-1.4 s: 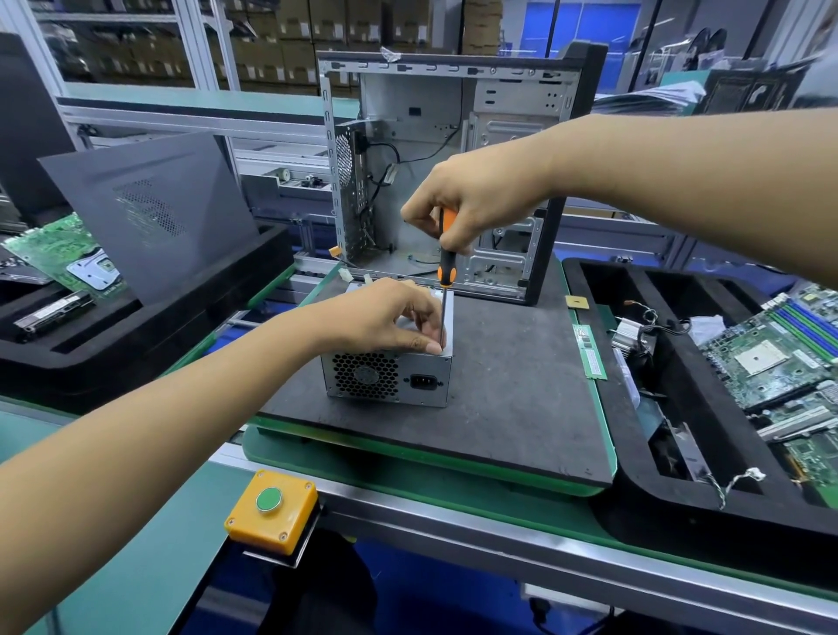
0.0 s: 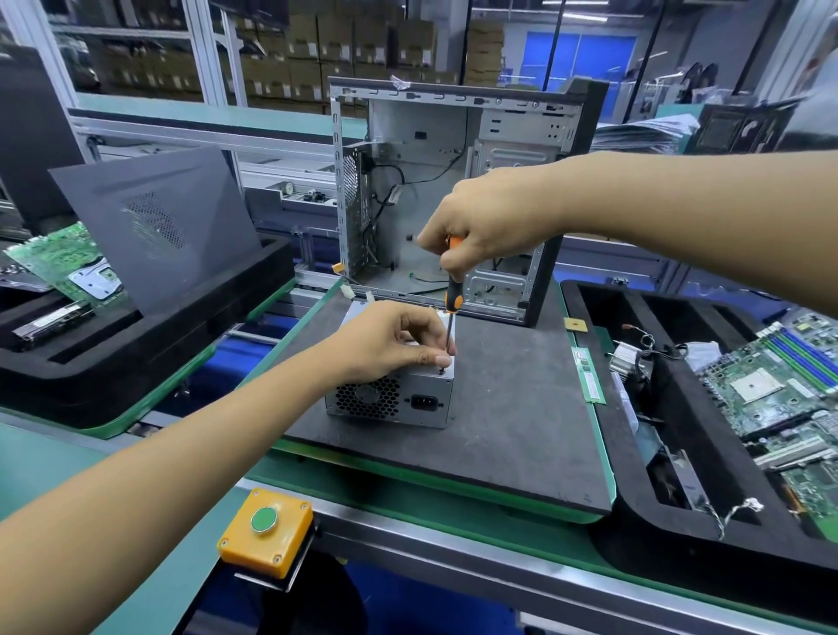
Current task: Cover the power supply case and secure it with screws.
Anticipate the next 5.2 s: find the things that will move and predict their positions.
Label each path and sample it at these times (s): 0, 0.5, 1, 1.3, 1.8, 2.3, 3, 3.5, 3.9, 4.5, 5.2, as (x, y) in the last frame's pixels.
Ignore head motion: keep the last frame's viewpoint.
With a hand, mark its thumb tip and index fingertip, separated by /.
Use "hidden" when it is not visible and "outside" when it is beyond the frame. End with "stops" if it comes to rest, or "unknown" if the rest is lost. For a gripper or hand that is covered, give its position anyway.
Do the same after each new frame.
left hand: (456, 360)/(445, 355) (454, 351)/(449, 351) (453, 353)/(443, 353) (456, 346)/(465, 324) (456, 303)/(459, 287) (461, 304)/(460, 287) (445, 297)/(459, 278) (449, 293)/(459, 287) (440, 301)/(457, 289) (450, 303)/(458, 284) (464, 302)/(458, 300)
right hand: (448, 264)/(464, 254) (443, 269)/(462, 248) (446, 265)/(454, 247) (447, 266)/(453, 244) (452, 263)/(446, 247) (453, 267)/(436, 258) (450, 262)/(434, 243) (439, 263)/(432, 244) (446, 274)/(436, 248) (449, 269)/(443, 253) (443, 274)/(448, 257)

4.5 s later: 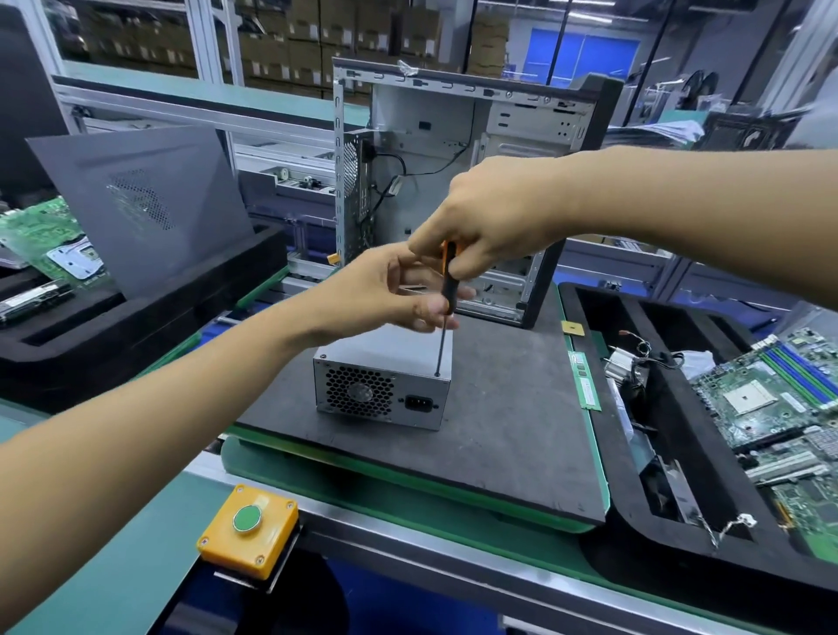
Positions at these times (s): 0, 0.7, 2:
left hand: (452, 303)/(461, 283) (467, 303)/(461, 300) (467, 298)/(481, 280)

